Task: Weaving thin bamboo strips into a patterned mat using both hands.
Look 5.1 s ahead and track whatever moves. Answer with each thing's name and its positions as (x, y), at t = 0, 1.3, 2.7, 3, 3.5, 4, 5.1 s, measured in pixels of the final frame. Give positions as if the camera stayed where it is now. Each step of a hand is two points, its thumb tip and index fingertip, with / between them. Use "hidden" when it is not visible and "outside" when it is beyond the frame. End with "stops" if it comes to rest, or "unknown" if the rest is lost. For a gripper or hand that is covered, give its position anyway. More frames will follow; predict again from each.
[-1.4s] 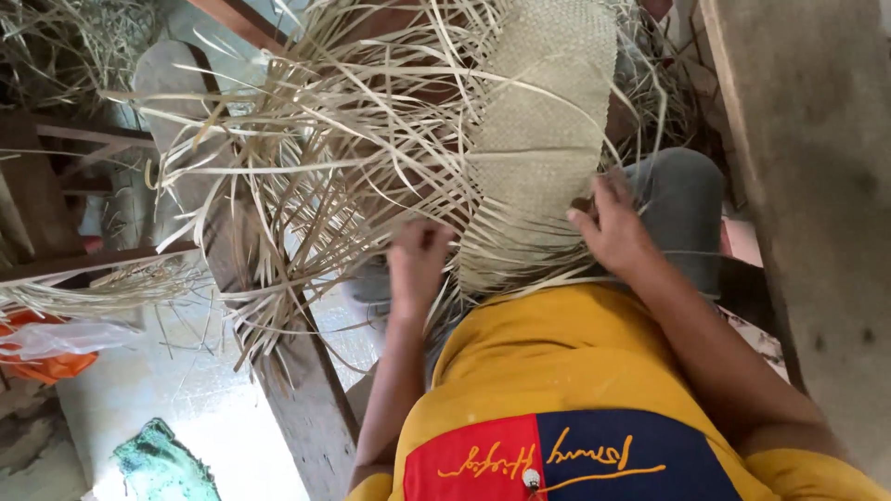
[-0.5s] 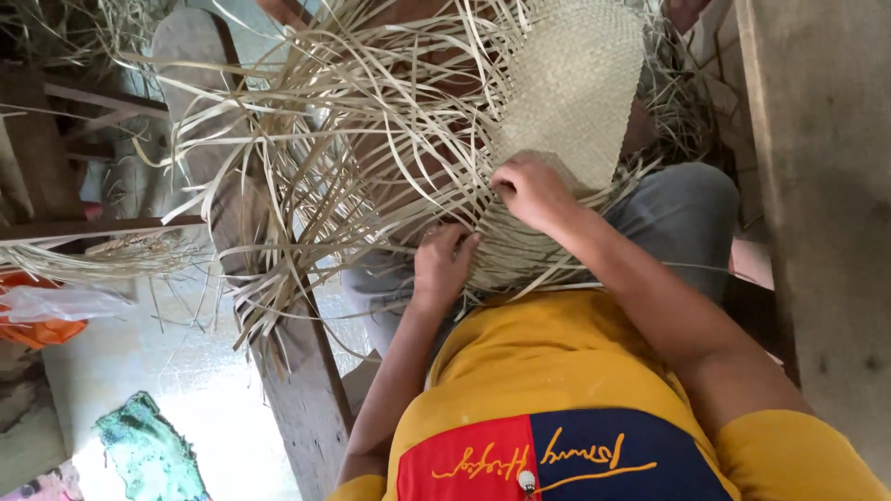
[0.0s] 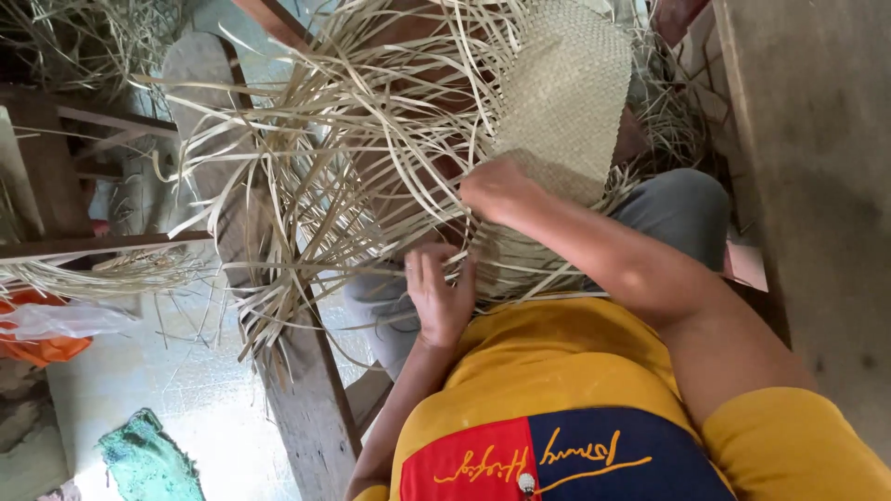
left hand: (481, 256)/(464, 250) (462, 199)/(471, 191) (289, 196)/(289, 200) (331, 225)/(323, 218) (450, 237)/(446, 233) (462, 236)/(445, 226) (479, 171)/(472, 171)
right hand: (487, 202)/(494, 202) (476, 205)/(478, 201) (474, 205)/(473, 202) (476, 206)/(470, 197) (492, 185)/(495, 178) (492, 185)/(501, 178) (484, 181)/(484, 177)

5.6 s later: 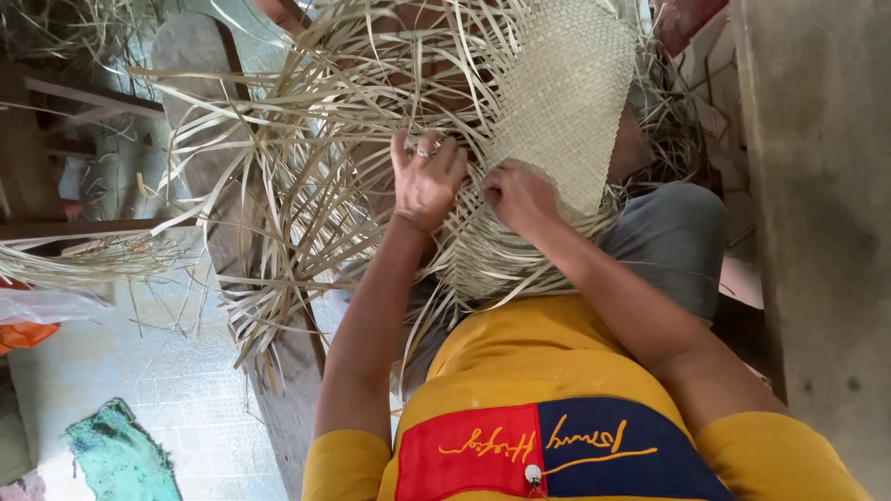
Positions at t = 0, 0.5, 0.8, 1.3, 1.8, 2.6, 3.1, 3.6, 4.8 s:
right hand: (484, 191)/(484, 193) (484, 195)/(486, 197) (479, 189)/(487, 185) (475, 196)/(483, 191) (494, 189)/(493, 178) (496, 195)/(498, 188) (496, 194)/(502, 187) (494, 195)/(504, 187) (496, 204)/(503, 196)

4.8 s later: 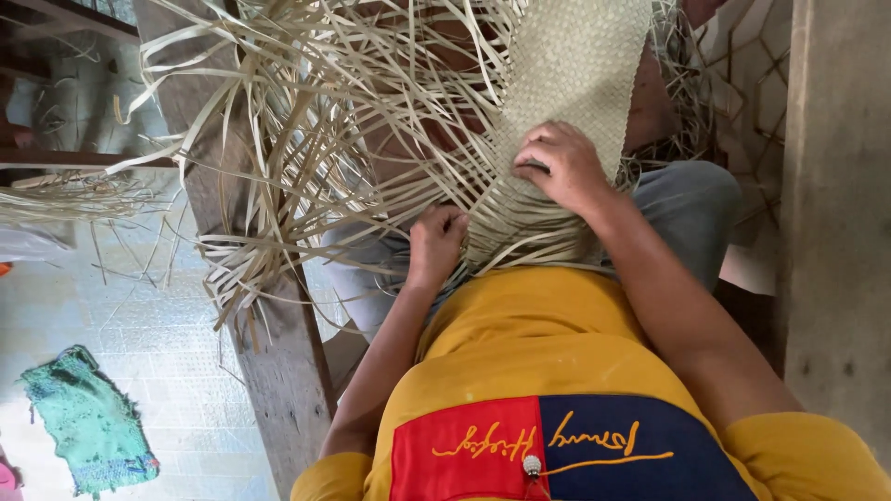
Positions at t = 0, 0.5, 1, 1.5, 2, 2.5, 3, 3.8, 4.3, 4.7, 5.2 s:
left hand: (461, 211)/(464, 215) (466, 216)/(468, 216) (465, 217)/(465, 218) (469, 210)/(469, 212) (459, 219)/(465, 208) (468, 208)/(465, 209) (475, 210)/(477, 200) (467, 209)/(472, 206) (471, 207)/(477, 215) (469, 202)/(470, 197) (469, 195)/(468, 205)
right hand: (510, 170)/(519, 161) (470, 205)/(473, 205) (464, 209)/(474, 208) (476, 231)/(476, 227) (487, 228)/(491, 225) (492, 229)/(493, 226) (462, 189)/(466, 187) (473, 192)/(482, 196) (475, 211)/(496, 200) (494, 241)/(515, 231) (489, 219)/(505, 221)

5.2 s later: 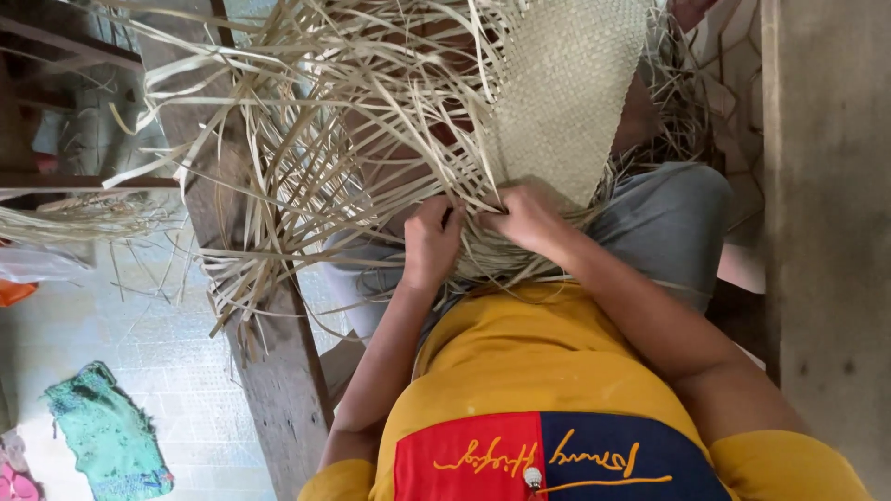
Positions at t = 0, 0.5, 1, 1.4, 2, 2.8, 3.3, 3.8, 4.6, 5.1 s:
left hand: (457, 203)/(457, 213) (470, 214)/(472, 224) (461, 208)/(460, 226) (462, 210)/(452, 225) (465, 201)/(462, 216) (465, 202)/(451, 230) (477, 196)/(462, 207) (463, 196)/(461, 193) (476, 192)/(460, 220) (468, 194)/(446, 215)
right hand: (477, 226)/(495, 228) (468, 217)/(483, 217) (462, 200)/(464, 197) (492, 247)/(499, 245) (483, 223)/(498, 225) (467, 192)/(486, 193) (483, 220)/(488, 216) (484, 199)/(507, 211) (474, 156)/(493, 150) (487, 218)/(507, 220)

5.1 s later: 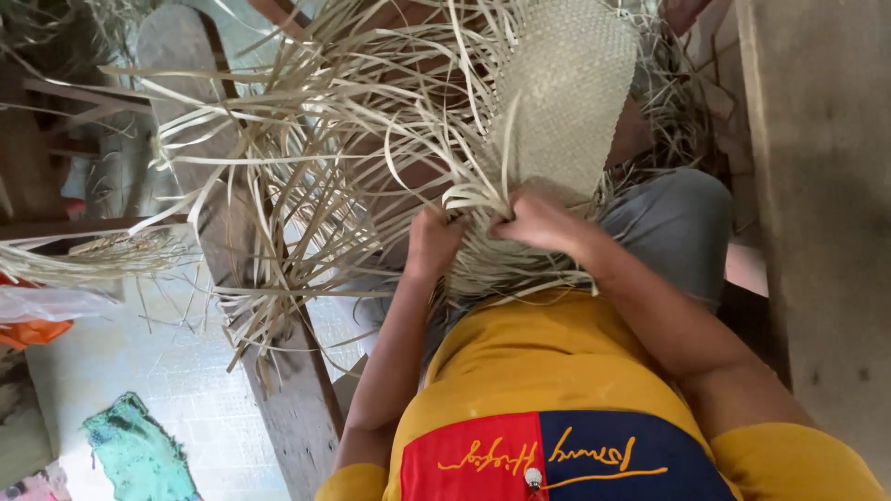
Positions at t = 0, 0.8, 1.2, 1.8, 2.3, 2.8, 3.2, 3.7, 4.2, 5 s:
partly woven bamboo mat with loose strip ends: (551, 125) (546, 128) (553, 126) (548, 125) (546, 129) (536, 137) (533, 143) (545, 140) stops
left hand: (466, 214)/(446, 237) (475, 220)/(470, 206) (477, 217)/(461, 222) (467, 208)/(461, 218) (471, 208)/(457, 219) (407, 148)/(412, 153) (310, 156)/(317, 157) (438, 256)/(440, 256) (393, 375)/(390, 375) (408, 219)/(412, 215)
right hand: (484, 240)/(505, 240) (474, 212)/(486, 219) (465, 198)/(480, 181) (489, 241)/(500, 236) (459, 282)/(463, 250) (526, 276)/(532, 281) (518, 230)/(545, 239) (485, 197)/(489, 192) (486, 196)/(495, 194) (491, 197)/(500, 197)

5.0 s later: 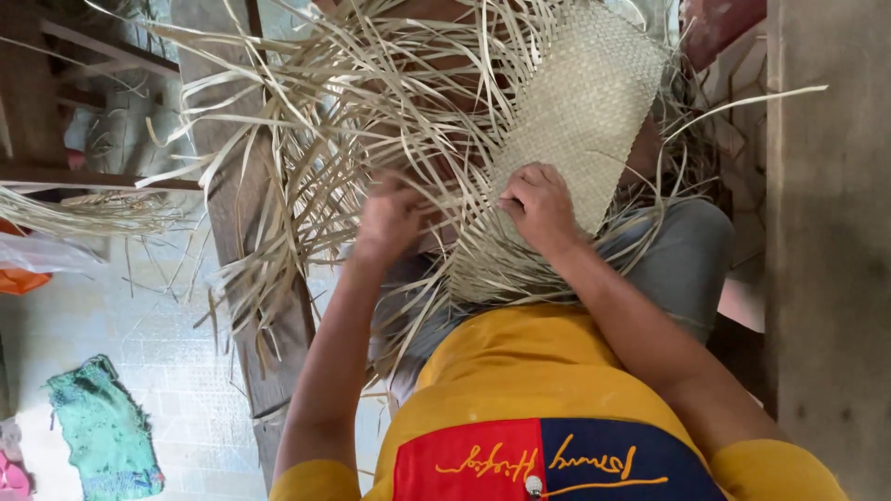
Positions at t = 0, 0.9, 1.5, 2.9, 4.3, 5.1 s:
left hand: (415, 214)/(420, 211) (476, 174)/(466, 178) outside (470, 301)/(442, 280) (431, 259)/(428, 259) (473, 252)/(494, 232)
right hand: (500, 202)/(509, 203) (498, 203)/(505, 201) (498, 206)/(509, 200) (503, 206)/(506, 198) (495, 205)/(504, 197) (476, 204)/(487, 204)

